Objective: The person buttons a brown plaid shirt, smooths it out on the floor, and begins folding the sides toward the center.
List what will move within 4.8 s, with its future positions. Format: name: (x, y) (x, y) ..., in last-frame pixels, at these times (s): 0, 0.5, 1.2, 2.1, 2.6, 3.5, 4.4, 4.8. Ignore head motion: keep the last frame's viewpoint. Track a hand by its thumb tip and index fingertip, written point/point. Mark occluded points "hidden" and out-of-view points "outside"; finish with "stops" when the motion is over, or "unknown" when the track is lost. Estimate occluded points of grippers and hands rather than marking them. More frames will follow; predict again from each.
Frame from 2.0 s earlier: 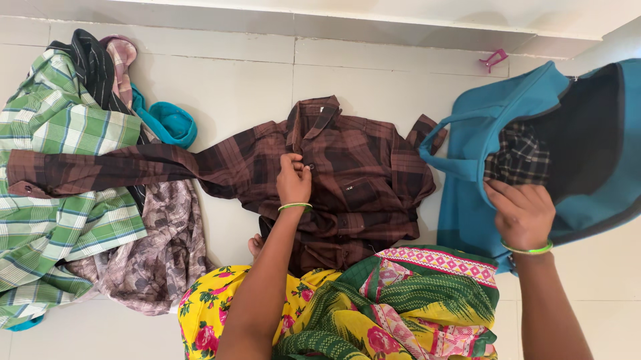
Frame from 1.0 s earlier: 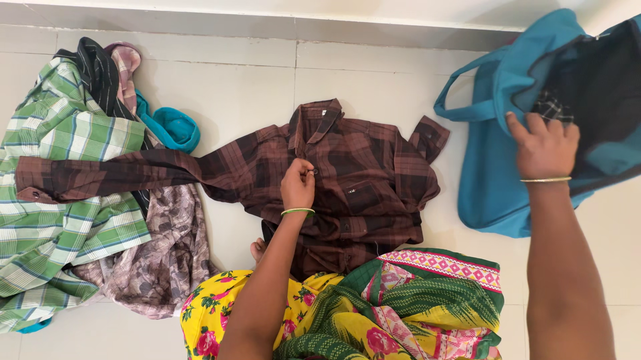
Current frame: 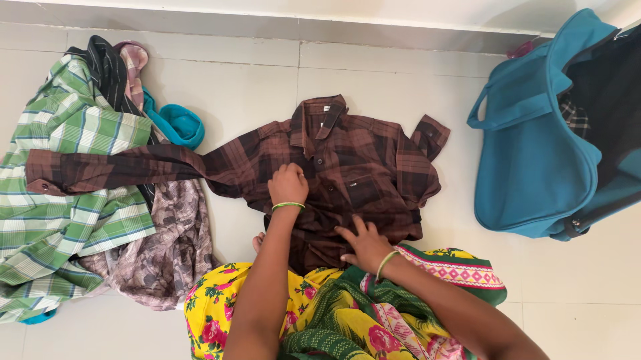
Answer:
brown plaid shirt: (340, 190) (343, 176) (351, 155) (352, 153) (357, 155) (345, 154) (331, 167) (340, 140)
left hand: (301, 176)/(299, 173) (306, 185)/(295, 173) (299, 190)/(285, 168) (291, 199)/(273, 187) (269, 196)/(236, 172) (236, 173)/(241, 171) (177, 81)/(155, 45) (253, 150)/(244, 138)
right hand: (343, 261)/(338, 229) (360, 233)/(356, 200) (360, 198)/(356, 186) (402, 199)/(408, 180) (363, 240)/(377, 199) (434, 195)/(430, 188) (496, 115)/(499, 100) (392, 194)/(396, 169)

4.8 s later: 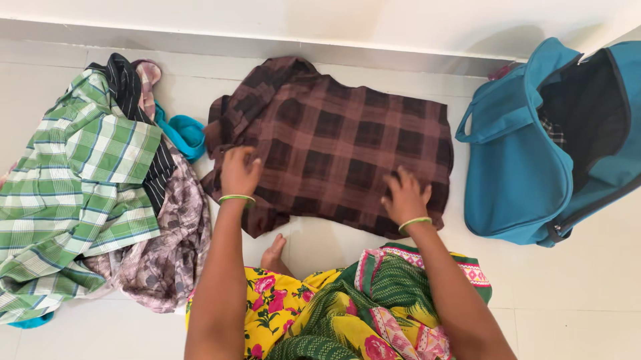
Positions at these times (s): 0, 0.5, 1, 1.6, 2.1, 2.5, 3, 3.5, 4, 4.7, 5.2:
left hand: (257, 158)/(249, 147) (238, 191)/(212, 197) (230, 161)/(224, 153) (268, 219)/(252, 182) (221, 211)/(221, 206) (229, 233)/(224, 230) (265, 189)/(254, 182) (243, 209)/(240, 207) (235, 209)/(222, 206) (273, 210)/(264, 160) (274, 210)/(263, 160)
right hand: (385, 201)/(388, 177) (391, 207)/(397, 188) (392, 201)/(396, 184) (393, 198)/(399, 180) (392, 198)/(399, 179) (392, 198)/(399, 178) (394, 205)/(402, 180) (399, 207)/(407, 184) (405, 190)/(422, 177) (408, 209)/(414, 169) (447, 207)/(466, 200)

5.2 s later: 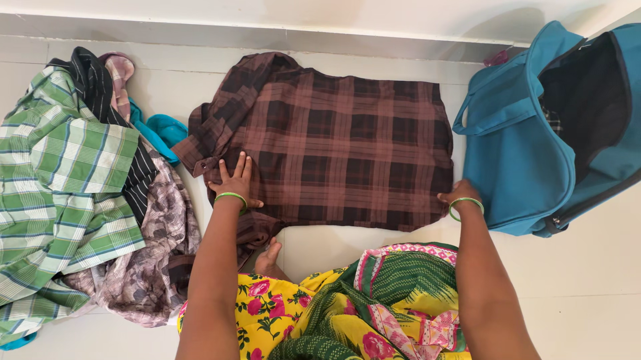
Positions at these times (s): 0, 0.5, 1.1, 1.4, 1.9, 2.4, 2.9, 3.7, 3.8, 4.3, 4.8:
left hand: (263, 208)/(249, 157) (261, 207)/(247, 156) (263, 208)/(247, 157) (262, 208)/(247, 158) (260, 211)/(246, 159) (260, 213)/(244, 160) (257, 206)/(242, 161) (186, 153)/(184, 149) (192, 131)/(189, 132) (252, 167)/(250, 156) (206, 240)/(198, 227)
right hand: (437, 197)/(456, 190) (433, 187)/(442, 186) (447, 202)/(457, 185) (395, 178)/(403, 155) (393, 185)/(415, 154) (372, 165)/(382, 140) (420, 152)/(441, 137) (402, 159)/(413, 144) (398, 163)/(407, 146) (382, 192)/(381, 162) (420, 205)/(417, 173)

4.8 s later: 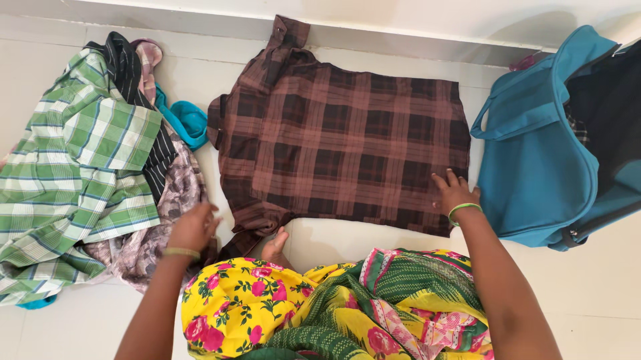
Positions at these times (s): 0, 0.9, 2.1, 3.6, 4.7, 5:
left hand: (221, 223)/(214, 210) (241, 209)/(232, 175) (291, 182)/(288, 171) (316, 192)/(308, 189) (316, 223)/(319, 207) (310, 231)/(320, 219)
right hand: (433, 207)/(433, 175) (382, 213)/(382, 187) (339, 215)/(338, 187) (364, 187)/(370, 172) (358, 198)/(356, 193) (360, 223)/(354, 217)

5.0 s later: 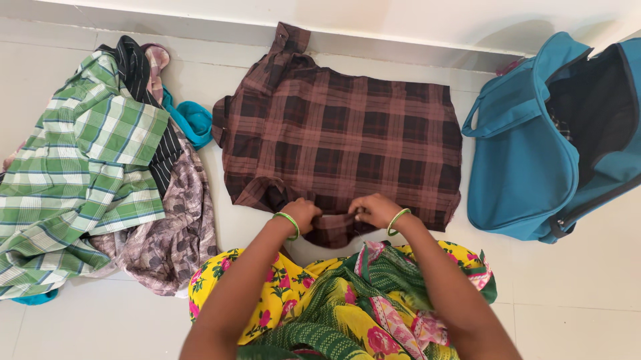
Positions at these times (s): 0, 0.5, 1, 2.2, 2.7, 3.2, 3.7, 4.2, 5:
brown plaid shirt: (340, 141) (341, 138) (343, 140) (342, 126) stops
left hand: (309, 226)/(319, 215) (269, 85)/(262, 70) (263, 158)/(258, 147) (261, 101)/(273, 72) (247, 133)/(235, 116) (242, 141)/(235, 137) (244, 139)/(236, 137) (243, 148)/(230, 142) (320, 190)/(321, 160)
right hand: (358, 217)/(352, 211) (380, 107)/(376, 90) (417, 218)/(419, 204) (443, 161)/(442, 153) (442, 172)/(449, 164) (444, 169)/(456, 164) (448, 171)/(459, 169) (449, 173)/(460, 167) (350, 195)/(355, 162)

